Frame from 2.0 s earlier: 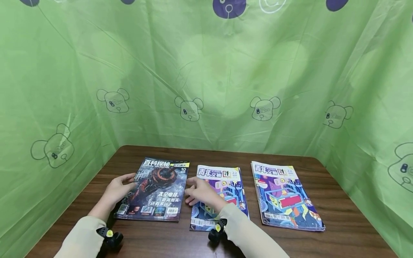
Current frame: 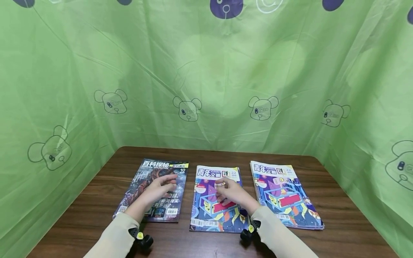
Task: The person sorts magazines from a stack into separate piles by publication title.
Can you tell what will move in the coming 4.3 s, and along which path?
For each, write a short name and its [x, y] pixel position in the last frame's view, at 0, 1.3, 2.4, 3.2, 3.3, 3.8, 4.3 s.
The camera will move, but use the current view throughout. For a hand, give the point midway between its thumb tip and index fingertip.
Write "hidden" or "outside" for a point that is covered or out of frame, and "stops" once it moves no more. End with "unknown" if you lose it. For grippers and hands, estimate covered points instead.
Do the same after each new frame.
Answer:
colorful purple illustrated magazine: [219, 199] [219, 199] [221, 198] [223, 197] [223, 196] [222, 192] [225, 190]
left hand: [174, 181] [191, 184] [192, 186] [201, 192] [201, 191] [202, 187] [202, 184]
right hand: [215, 187] [239, 186] [247, 190] stops

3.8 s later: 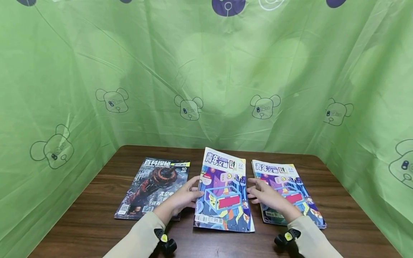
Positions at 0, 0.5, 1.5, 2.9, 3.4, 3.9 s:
colorful purple illustrated magazine: [224, 191] [226, 189] [233, 189] [264, 188] [276, 188] [283, 190]
left hand: [203, 186] [204, 183] [210, 184] [237, 187] [249, 189] [258, 190]
right hand: [249, 186] [250, 187] [257, 188] [292, 191] [303, 190] unknown

